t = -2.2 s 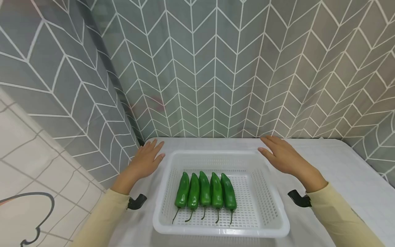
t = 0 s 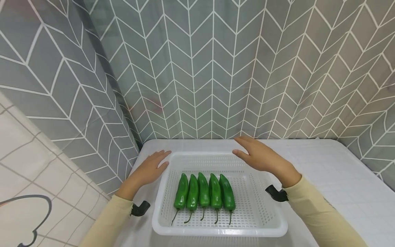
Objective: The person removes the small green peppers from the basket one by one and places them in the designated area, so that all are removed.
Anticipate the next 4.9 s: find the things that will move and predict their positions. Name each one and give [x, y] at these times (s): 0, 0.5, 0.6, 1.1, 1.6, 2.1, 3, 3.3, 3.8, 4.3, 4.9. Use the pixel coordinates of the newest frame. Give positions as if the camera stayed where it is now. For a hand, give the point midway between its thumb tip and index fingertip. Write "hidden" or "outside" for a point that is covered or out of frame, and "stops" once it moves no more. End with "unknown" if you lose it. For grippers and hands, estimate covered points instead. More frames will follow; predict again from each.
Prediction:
right hand: [234, 145] [229, 149] [228, 151] [226, 157] [224, 162] [223, 164] [223, 174] [224, 178] [224, 180] [224, 182] [223, 184]

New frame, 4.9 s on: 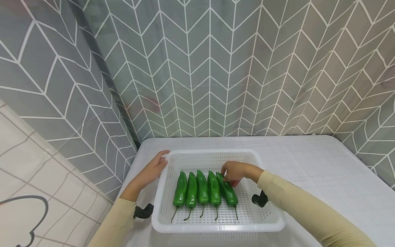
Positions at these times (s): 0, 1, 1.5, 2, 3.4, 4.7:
small green pepper: [228, 190] [229, 185] [228, 182] [230, 180] [242, 168] [258, 164]
right hand: [221, 182] [222, 176] [222, 172] [224, 169] [238, 158] [255, 153]

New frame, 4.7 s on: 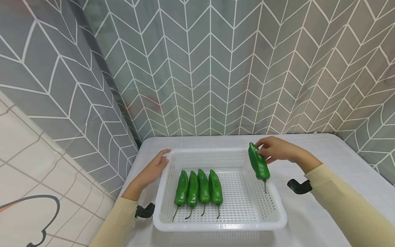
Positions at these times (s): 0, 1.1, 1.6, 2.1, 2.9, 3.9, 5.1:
small green pepper: [259, 163] [275, 165] [280, 171] [279, 178] [279, 183] stops
right hand: [256, 152] [273, 153] [279, 159] [277, 167] [276, 174] [275, 175] [270, 158]

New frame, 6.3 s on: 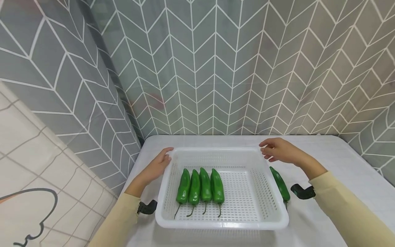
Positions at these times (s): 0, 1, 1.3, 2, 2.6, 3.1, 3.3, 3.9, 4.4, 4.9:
right hand: [261, 150] [247, 147] [242, 148] [231, 152] [223, 157] [218, 162] [217, 164] [216, 167] [216, 173] [214, 177]

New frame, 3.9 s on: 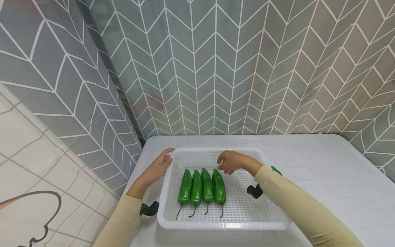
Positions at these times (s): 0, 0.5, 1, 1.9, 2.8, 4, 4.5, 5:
small green pepper: [219, 187] [219, 187] [220, 188] [222, 185] [224, 180] [228, 169] [234, 168] [240, 167]
right hand: [217, 167] [217, 173] [216, 178] [216, 176] [217, 169] [222, 157] [229, 155] [235, 154]

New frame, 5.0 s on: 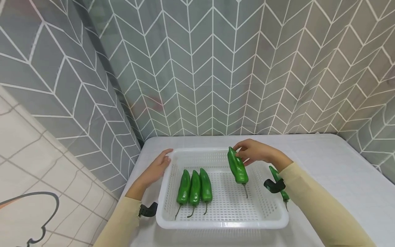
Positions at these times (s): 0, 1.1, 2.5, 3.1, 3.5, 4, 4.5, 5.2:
small green pepper: [238, 167] [252, 164] [268, 162] [277, 162] [280, 165] [283, 169] [285, 172] [289, 175]
right hand: [233, 154] [248, 152] [265, 149] [274, 149] [278, 152] [281, 156] [282, 160] [286, 164]

